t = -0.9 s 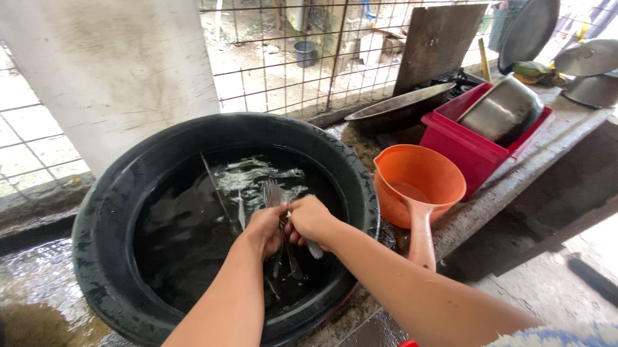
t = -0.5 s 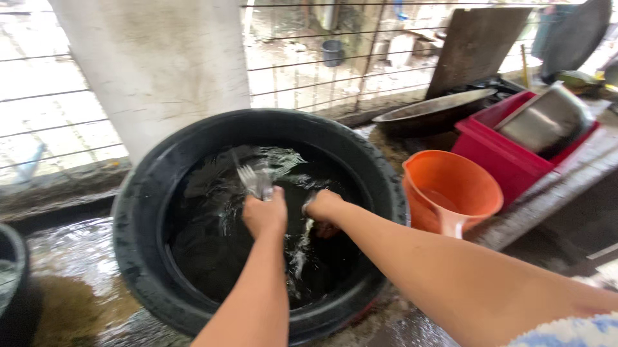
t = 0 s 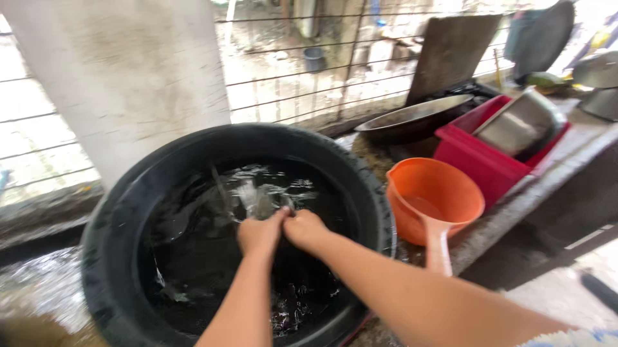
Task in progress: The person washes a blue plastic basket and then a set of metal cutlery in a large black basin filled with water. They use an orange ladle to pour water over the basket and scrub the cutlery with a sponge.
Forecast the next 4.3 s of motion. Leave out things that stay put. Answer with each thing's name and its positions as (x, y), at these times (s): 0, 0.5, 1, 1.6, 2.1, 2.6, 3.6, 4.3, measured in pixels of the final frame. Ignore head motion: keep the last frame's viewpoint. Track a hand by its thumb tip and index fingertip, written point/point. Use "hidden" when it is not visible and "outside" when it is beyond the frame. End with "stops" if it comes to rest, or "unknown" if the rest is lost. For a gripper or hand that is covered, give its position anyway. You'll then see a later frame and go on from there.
bunch of metal forks and spoons: (256, 210) (269, 218) (283, 222) (265, 213) (273, 228) (263, 215) (279, 245) (263, 235)
metal spoon: (289, 208) (300, 226) (317, 238) (297, 219) (299, 232) (306, 234) (306, 246) (303, 249)
left hand: (285, 209)/(268, 222) (296, 218)/(291, 222) (300, 212)/(301, 221) (289, 200)/(279, 204) (290, 211)/(291, 219) (283, 194)/(282, 209) (294, 233)/(292, 236) (273, 216)/(275, 230)
right hand: (283, 219)/(292, 232) (302, 225)/(298, 227) (303, 215)/(297, 224) (289, 216)/(299, 231) (294, 223)/(286, 225) (293, 211)/(294, 230) (300, 237)/(293, 245) (297, 243)/(291, 249)

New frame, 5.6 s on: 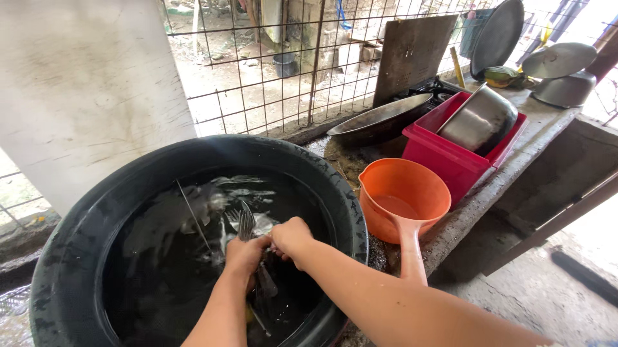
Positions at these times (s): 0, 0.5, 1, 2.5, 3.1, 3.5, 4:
bunch of metal forks and spoons: (248, 241) (243, 240) (250, 231) (236, 235) (234, 237) (251, 237) (253, 247)
metal spoon: (275, 239) (275, 240) (294, 242) (265, 243) (265, 254) (274, 237) (277, 242)
left hand: (270, 235)/(267, 236) (262, 225)/(262, 234) (275, 219)/(281, 226) (251, 220)/(251, 222) (252, 221)/(247, 231) (273, 234)/(273, 230) (276, 237)/(279, 246)
right hand: (272, 235)/(271, 245) (277, 238)/(274, 237) (288, 208)/(285, 225) (270, 242)/(276, 223) (273, 264)/(271, 273) (277, 241)/(279, 241) (277, 224)/(276, 230)

